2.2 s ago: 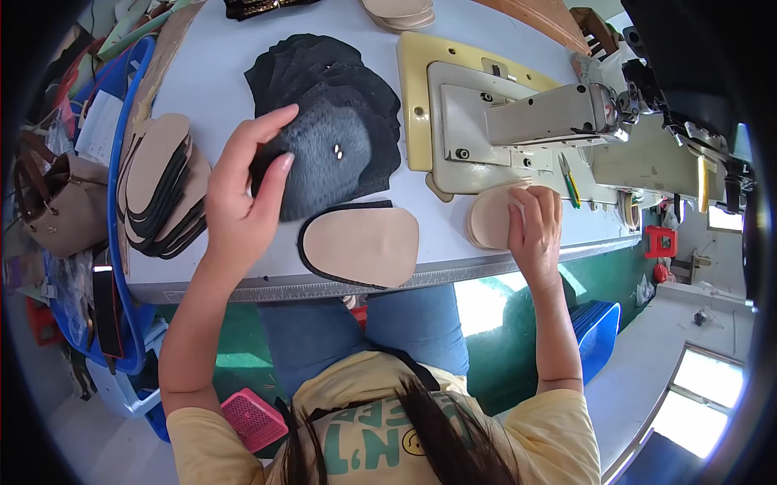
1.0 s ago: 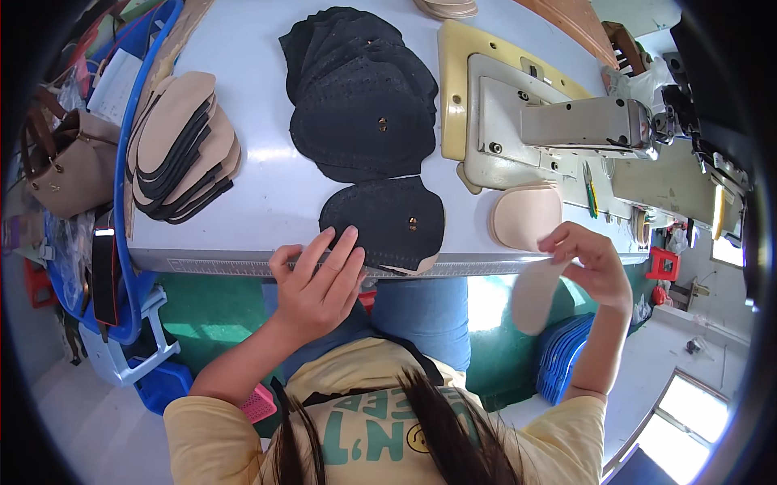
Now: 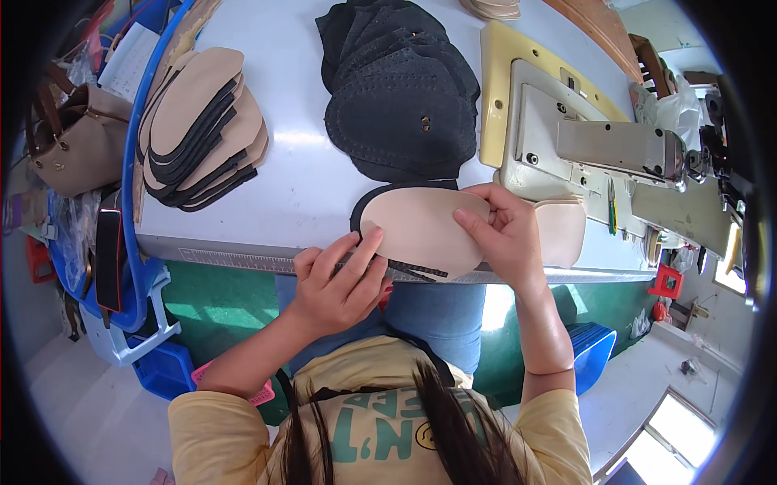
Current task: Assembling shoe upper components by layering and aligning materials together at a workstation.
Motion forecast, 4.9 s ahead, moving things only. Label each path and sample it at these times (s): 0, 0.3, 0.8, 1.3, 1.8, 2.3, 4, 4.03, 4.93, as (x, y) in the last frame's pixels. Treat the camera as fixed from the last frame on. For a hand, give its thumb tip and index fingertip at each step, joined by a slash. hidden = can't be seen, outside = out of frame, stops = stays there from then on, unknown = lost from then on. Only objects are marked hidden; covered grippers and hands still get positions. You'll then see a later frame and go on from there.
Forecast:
black leather upper with gold stud: (401, 126) (401, 126) (401, 126) (404, 119) (419, 225) (354, 216) (354, 216) (354, 216) hidden
black leather upper with gold stud: hidden hidden hidden hidden (395, 103) (395, 103) (395, 103) (395, 103) (428, 218)
beige oval lining piece: (557, 232) (557, 232) (557, 232) (557, 232) (553, 231) (546, 305) (420, 226) (420, 226) hidden
beige oval lining piece: hidden hidden hidden hidden hidden (546, 236) (546, 236) (546, 236) (575, 292)
left hand: (380, 276)/(379, 261) (381, 275)/(386, 247) (384, 152)/(388, 88) (371, 126)/(389, 77) (396, 234)/(407, 211) (377, 270)/(387, 252) (390, 144)/(392, 81) (390, 145)/(391, 81) (398, 281)/(412, 237)
right hand: (452, 214)/(454, 197) (454, 247)/(468, 215) (565, 221)/(566, 199) (565, 217)/(566, 201) (561, 229)/(571, 234) (552, 290)/(551, 286) (559, 227)/(559, 207) (560, 226)/(560, 207) (571, 286)/(576, 283)

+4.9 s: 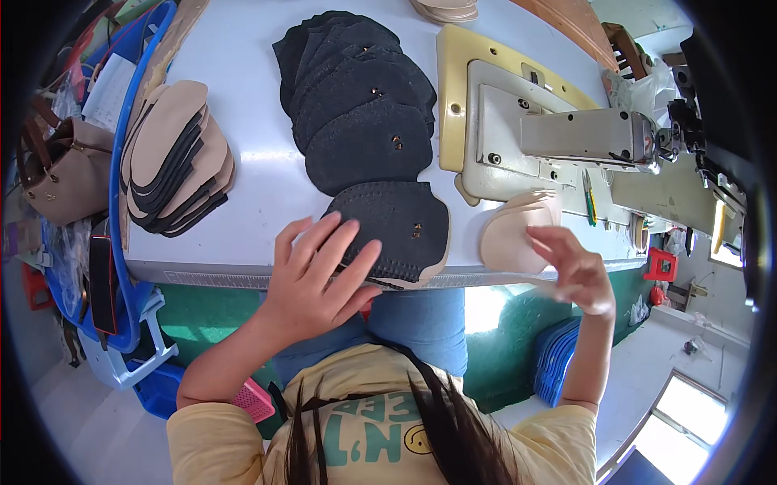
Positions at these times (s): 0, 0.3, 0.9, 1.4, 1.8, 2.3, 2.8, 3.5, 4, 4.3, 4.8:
black leather upper with gold stud: (388, 228) (328, 231) (328, 231) (328, 231) (328, 231) (328, 231) hidden hidden hidden hidden hidden
black leather upper with gold stud: (369, 147) (369, 147) (369, 147) (369, 147) (371, 140) (351, 141) (389, 210) (329, 219) (329, 219) (329, 219) hidden
beige oval lining piece: (549, 289) (492, 284) (401, 234) (392, 227) (393, 231) (393, 231) (393, 231) (393, 231) hidden hidden hidden
beige oval lining piece: (514, 240) (514, 240) (514, 240) (514, 240) (514, 240) (519, 240) (521, 242) (508, 221) (396, 229) (392, 228) (399, 225)
left hand: (370, 291)/(378, 247) (356, 288)/(356, 258) (355, 287)/(356, 263) (349, 278)/(356, 257) (355, 160)/(329, 113) (333, 148)/(329, 104) (408, 289)/(407, 197) (377, 307)/(359, 255) (367, 295)/(359, 262) (368, 293)/(355, 264) (368, 156)/(357, 103)
right hand: (548, 282)/(554, 279) (523, 267)/(516, 258) (445, 214)/(442, 196) (425, 272)/(422, 258) (536, 233)/(541, 215) (528, 230)/(535, 211) (530, 229)/(537, 213) (539, 216)/(541, 203) (440, 216)/(437, 192) (435, 226)/(444, 189) (531, 234)/(537, 215)

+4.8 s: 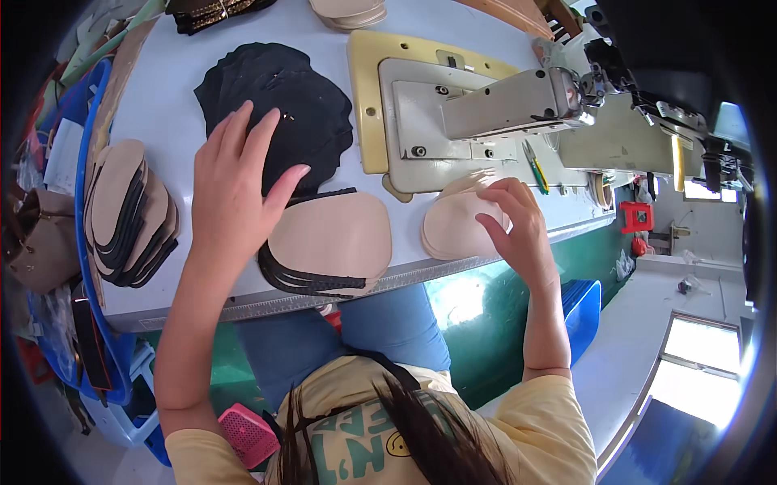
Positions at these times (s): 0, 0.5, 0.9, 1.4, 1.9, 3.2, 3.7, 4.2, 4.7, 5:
black leather upper with gold stud: (289, 131) (304, 155) (332, 238) (320, 237) (320, 237) hidden hidden hidden hidden hidden
black leather upper with gold stud: hidden hidden (282, 154) (282, 154) (282, 154) (324, 207) (339, 226) (344, 238) (331, 240) (331, 240)
beige oval lining piece: (464, 226) (464, 226) (458, 228) (388, 238) (328, 235) (386, 233) (386, 233) (386, 233) (386, 233) hidden
beige oval lining piece: hidden hidden hidden hidden (456, 226) (456, 226) (456, 226) (465, 225) (476, 322) (411, 247)
left hand: (298, 176)/(276, 130) (283, 191)/(309, 152) (335, 303)/(334, 258) (324, 299)/(318, 268) (327, 298)/(316, 274) (255, 189)/(252, 162) (354, 301)/(355, 204) (356, 302)/(358, 211) (332, 305)/(315, 276) (327, 303)/(316, 283)
right hand: (481, 217)/(482, 197) (483, 211)/(484, 196) (484, 235)/(496, 231) (448, 213)/(439, 196) (383, 212)/(379, 194) (474, 210)/(473, 184) (474, 209)/(474, 194) (472, 216)/(490, 211) (498, 305)/(495, 302) (437, 217)/(429, 201)

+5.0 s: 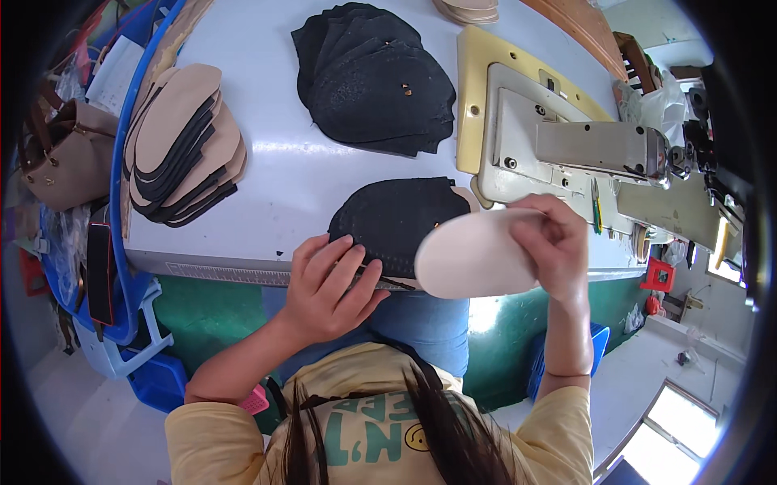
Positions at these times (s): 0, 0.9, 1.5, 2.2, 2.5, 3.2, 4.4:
black leather upper with gold stud: (380, 96) (380, 96) (380, 96) (415, 223) (360, 210) stops
beige oval lining piece: (481, 253) (416, 228) (410, 227) hidden hidden hidden hidden
beige oval lining piece: (522, 246) (522, 246) (519, 248) (522, 246) (533, 245) (433, 237) (418, 223)
left hand: (379, 288)/(377, 266) (391, 289)/(385, 254) (378, 135)/(387, 75) (404, 294)/(426, 223) (412, 295)/(406, 247) (390, 301)/(384, 264) (397, 125)/(398, 70)
right hand: (513, 231)/(510, 213) (457, 245)/(457, 231) (532, 251)/(548, 226) (539, 244)/(553, 237) (558, 243)/(565, 238) (469, 217)/(467, 206) (539, 233)/(544, 211)

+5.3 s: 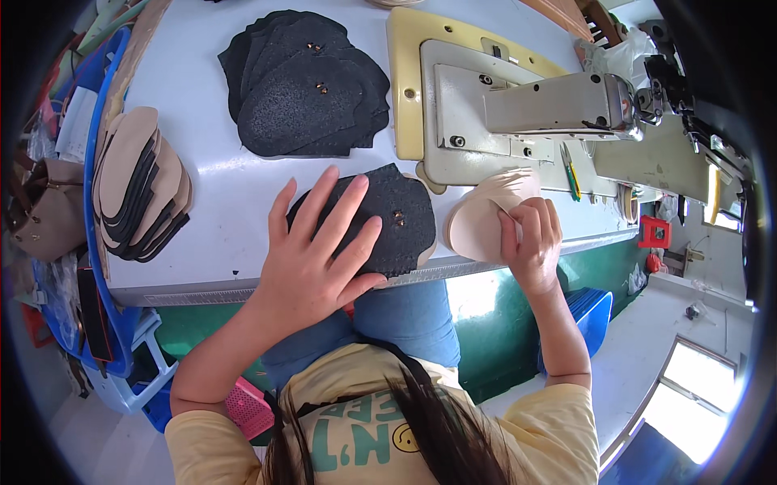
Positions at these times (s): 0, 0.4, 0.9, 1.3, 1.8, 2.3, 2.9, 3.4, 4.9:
black leather upper with gold stud: (301, 107) (301, 107) (301, 107) (301, 107) (301, 107) (301, 107) (301, 107) (301, 107) (324, 240)
beige oval lining piece: (483, 228) (487, 230) (476, 301) (398, 228) (387, 222) (375, 209) hidden hidden hidden
beige oval lining piece: hidden hidden (485, 228) (485, 228) (485, 228) (485, 228) (485, 228) (483, 221) (518, 318)
stack of layered black and beige pieces: (367, 230) (367, 230) (367, 230) (367, 230) (367, 230) (357, 229) (344, 248) (129, 148) (120, 156)
left hand: (374, 280)/(372, 227) (351, 285)/(350, 261) (344, 283)/(348, 265) (349, 284)/(351, 268) (357, 289)/(350, 267) (345, 259)/(365, 206) (305, 256)/(325, 204) (146, 164)/(110, 129) (334, 285)/(350, 249)
right hand: (506, 210)/(516, 214) (506, 234)/(517, 226) (514, 262)/(500, 262) (432, 199)/(425, 183) (414, 207)/(418, 180) (401, 286)/(396, 232) (385, 240)/(383, 206) (519, 219)/(520, 210) (528, 289)/(527, 279)

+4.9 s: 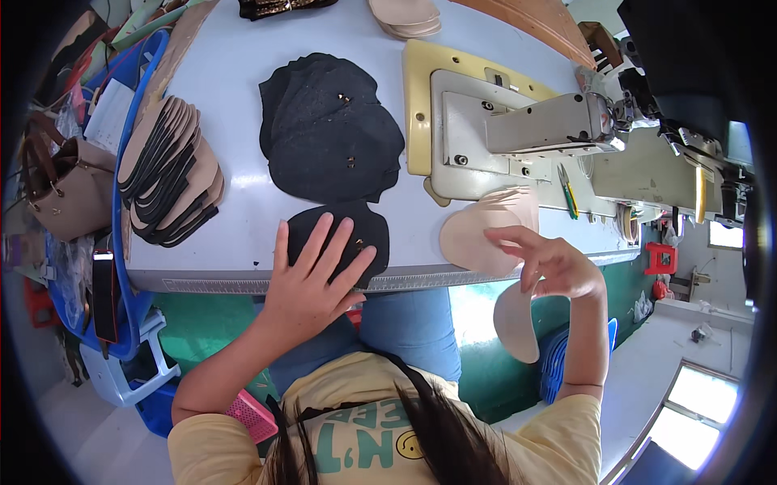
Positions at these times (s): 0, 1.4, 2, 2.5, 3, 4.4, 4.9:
black leather upper with gold stud: (340, 242) (284, 239) (284, 239) hidden hidden hidden hidden
black leather upper with gold stud: (333, 161) (333, 161) (340, 146) (340, 232) (335, 238) stops
beige oval lining piece: (516, 320) (344, 245) (344, 245) (344, 245) (344, 245) hidden hidden
beige oval lining piece: (478, 238) (478, 238) (478, 238) (480, 236) (471, 299) (354, 234) (354, 234)
left hand: (346, 287)/(363, 253) (308, 286)/(311, 267) (328, 174)/(336, 113) (321, 233)/(328, 209) (339, 299)/(328, 272) (326, 233)/(329, 207) (344, 178)/(341, 123)
right hand: (526, 294)/(525, 285) (410, 241)/(415, 220) (506, 228)/(506, 207) (494, 235)/(516, 239) (500, 287)/(496, 280) (490, 243)/(500, 222) (504, 238)/(510, 220)

